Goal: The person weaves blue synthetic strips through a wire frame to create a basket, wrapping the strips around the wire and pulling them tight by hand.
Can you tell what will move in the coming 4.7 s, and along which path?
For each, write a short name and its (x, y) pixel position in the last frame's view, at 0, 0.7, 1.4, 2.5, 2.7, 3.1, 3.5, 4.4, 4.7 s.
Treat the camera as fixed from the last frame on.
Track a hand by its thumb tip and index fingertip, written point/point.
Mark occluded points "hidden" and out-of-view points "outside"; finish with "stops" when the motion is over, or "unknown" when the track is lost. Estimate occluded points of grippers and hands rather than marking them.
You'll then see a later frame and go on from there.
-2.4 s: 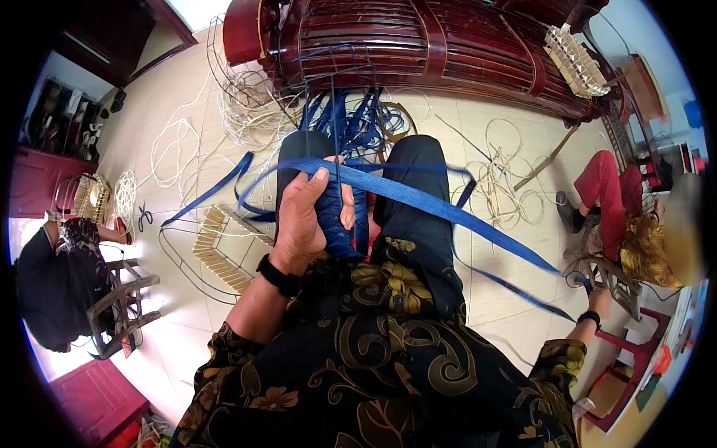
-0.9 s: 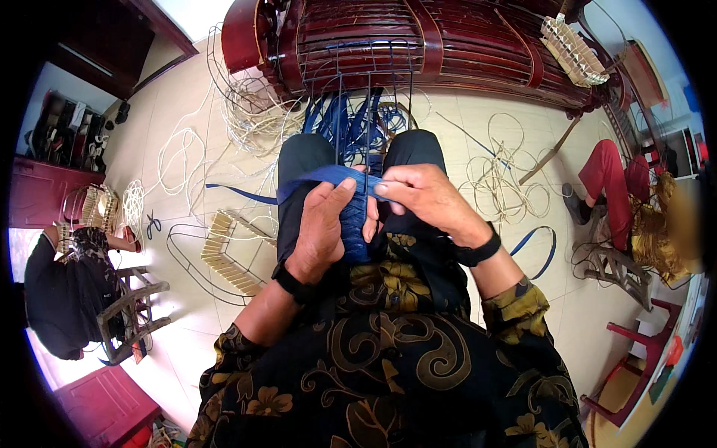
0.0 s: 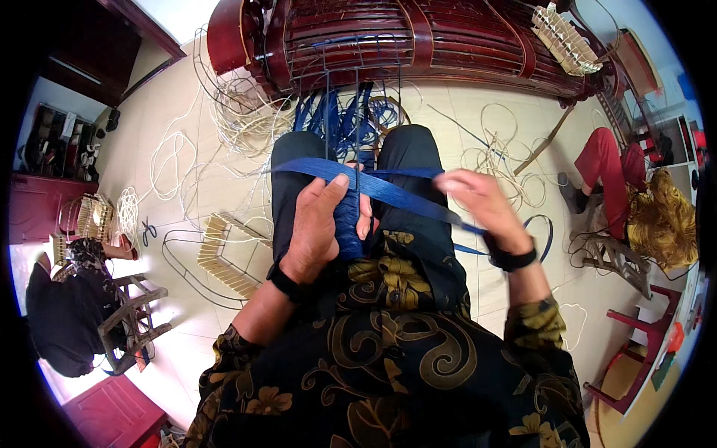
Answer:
black wire basket frame with blue-wrapped handle: (345, 148) (342, 153) (357, 157) (394, 143) (398, 143) (399, 132) (395, 128) (392, 123) (393, 120)
long blue synthetic strip: (398, 196) (402, 178) (393, 188) (420, 190) (419, 185) (405, 171) (396, 164) (413, 140) (418, 126)
left hand: (342, 176)/(359, 171) (344, 186)/(356, 172) (366, 205)/(378, 183) (392, 193)/(406, 187) (398, 191)/(413, 189) (403, 190)/(418, 182) (412, 172)/(409, 166) (392, 147)/(406, 168) (381, 148)/(399, 147)
right hand: (451, 189)/(448, 190) (589, 258)/(591, 253) (402, 183)/(408, 185) (426, 178)/(440, 188) (413, 166)/(426, 180) (392, 154)/(409, 170) (394, 147)/(413, 156) (397, 154)/(404, 175) (398, 151)/(411, 172)

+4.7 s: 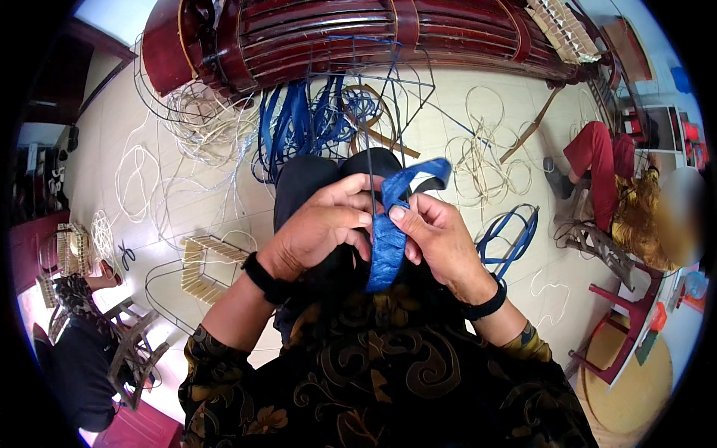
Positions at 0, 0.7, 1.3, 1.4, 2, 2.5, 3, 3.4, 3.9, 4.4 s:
black wire basket frame with blue-wrapped handle: (385, 162) (391, 153) (378, 156) (378, 155) (376, 156) (384, 154) (379, 150) (375, 152) stops
long blue synthetic strip: (417, 171) (417, 153) (377, 143) (377, 141) (291, 119) (224, 157) (319, 197) (324, 202) (204, 157) (326, 202)
left hand: (374, 207)/(392, 193) (376, 198)/(390, 201) (352, 186)/(353, 184) (347, 190)/(349, 189) (216, 128)/(219, 119) (86, 212)/(86, 206) (327, 120)/(318, 83) (359, 118)/(351, 115) (78, 246)/(75, 251) (369, 123)/(365, 97)
right hand: (393, 207)/(409, 231) (397, 203)/(400, 224) (387, 202)/(390, 222) (387, 204)/(388, 222) (384, 206)/(388, 227) (393, 201)/(400, 221) (387, 201)/(395, 222) (383, 207)/(393, 228) (383, 207)/(394, 228) (379, 210)/(386, 231)

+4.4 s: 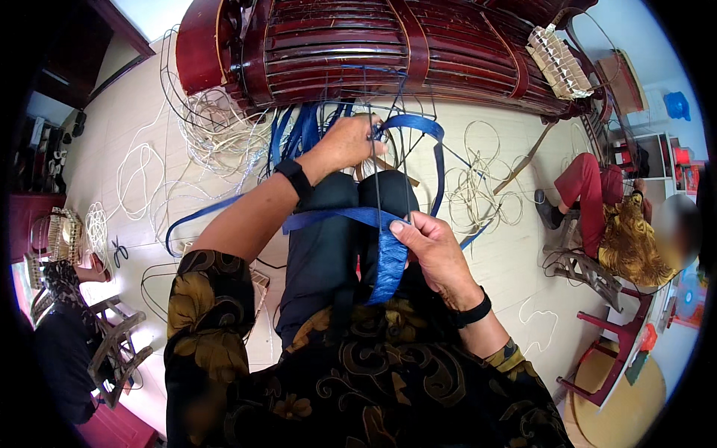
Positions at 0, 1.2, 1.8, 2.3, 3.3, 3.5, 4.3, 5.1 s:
black wire basket frame with blue-wrapped handle: (390, 174) (387, 181) (391, 185) (387, 192) (381, 190) (376, 188) (365, 183) (394, 181)
long blue synthetic strip: (342, 214) (317, 172) (285, 130) (285, 238) (330, 217) (324, 217) (314, 217) (341, 179)
left hand: (384, 147)/(380, 123) (128, 157)/(129, 150) (138, 150)/(137, 164) (90, 191)/(87, 185) (354, 219)/(356, 250) (347, 219)/(348, 251) (335, 216)/(336, 246) (369, 202)/(352, 222)
right hand: (393, 222)/(398, 242) (388, 229)/(399, 251) (392, 230)/(404, 251) (387, 232)/(397, 252) (377, 261)/(386, 258) (375, 258)/(389, 260) (354, 262)/(351, 263) (382, 235)/(411, 213)

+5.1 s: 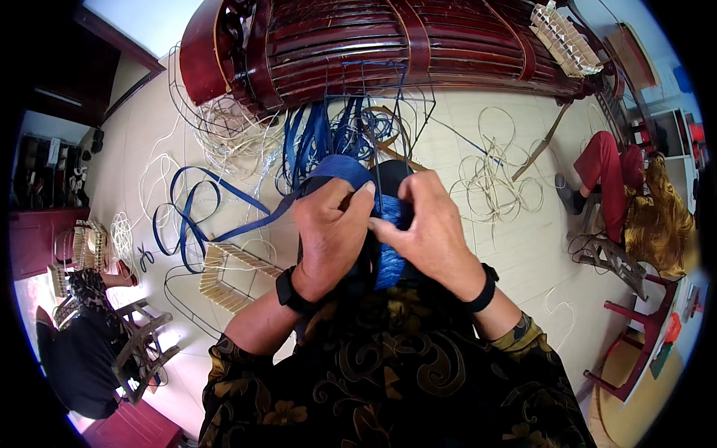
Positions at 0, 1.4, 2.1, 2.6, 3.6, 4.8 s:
black wire basket frame with blue-wrapped handle: (389, 168) (379, 227) (375, 229) (385, 202) (391, 215) (351, 201)
long blue synthetic strip: (336, 169) (340, 216) (346, 247) (353, 246) (335, 216) (475, 246)
left hand: (365, 189)/(349, 210) (384, 228)/(402, 251) (357, 257)/(384, 263) (366, 251)/(387, 262) (394, 241)/(402, 230) (335, 232)/(348, 241)
right hand: (381, 222)/(408, 199) (416, 222)/(411, 219) (395, 254)/(391, 251) (405, 249)/(407, 242) (416, 213)/(414, 177) (618, 295)/(609, 261)

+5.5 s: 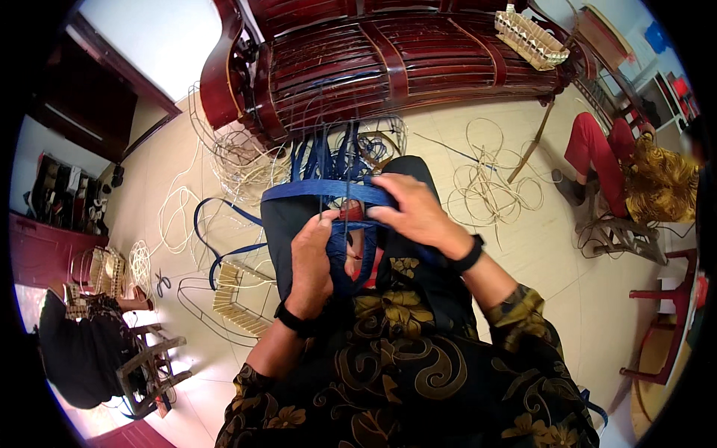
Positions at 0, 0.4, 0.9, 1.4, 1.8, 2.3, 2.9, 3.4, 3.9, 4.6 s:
black wire basket frame with blue-wrapped handle: (334, 185) (310, 197) (334, 191) (310, 196) (304, 195) (307, 201) (331, 213) (336, 200) (315, 203) (367, 200)
long blue synthetic strip: (330, 189) (396, 204) (378, 197) (396, 170) (360, 205) (361, 169) (363, 217) (358, 228) (351, 220) (384, 226)
left hand: (325, 217)/(340, 211) (305, 220)/(321, 214) (325, 220)/(341, 214) (304, 218)/(320, 212) (300, 216)/(316, 210) (304, 226)/(318, 219) (330, 218)/(344, 216) (341, 206)/(353, 212) (332, 212)/(350, 214) (355, 226)/(378, 218)
right hand: (376, 204)/(377, 180) (595, 213)/(590, 214) (420, 196)/(419, 175) (621, 233)/(615, 235) (613, 211)/(622, 206) (437, 186)/(434, 183) (379, 223)/(370, 205) (353, 220)/(362, 224) (360, 204)/(372, 213) (388, 216)/(393, 220)

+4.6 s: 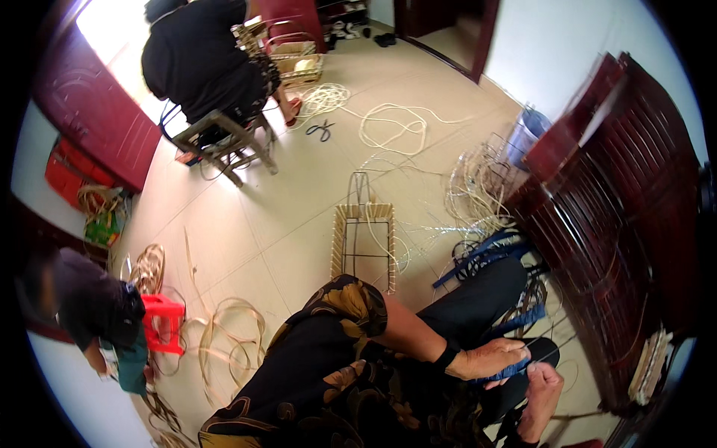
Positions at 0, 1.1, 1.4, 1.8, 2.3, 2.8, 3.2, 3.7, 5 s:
black wire basket frame with blue-wrapped handle: (543, 349) (560, 349) (562, 345) (562, 348) (558, 352) (555, 359) (561, 356) (562, 357) (566, 362)
long blue synthetic strip: (522, 366) (519, 388) (524, 384) (526, 389) (527, 392) (521, 397) (525, 398) (539, 390) (538, 389)
left hand: (524, 351)/(529, 361) (538, 354)/(528, 378) (525, 378)/(518, 382) (515, 384)/(515, 384) (521, 377)/(518, 388) (510, 390)/(513, 390) (528, 374)/(524, 385) (521, 390)/(536, 375) (536, 375)/(541, 376)
right hand: (532, 366)/(528, 370) (523, 387)/(518, 398) (526, 385)/(520, 397) (533, 388)/(526, 402) (535, 394)/(525, 410) (527, 404)/(521, 417) (531, 404)/(524, 422) (551, 376)/(539, 386) (547, 373)/(534, 383)

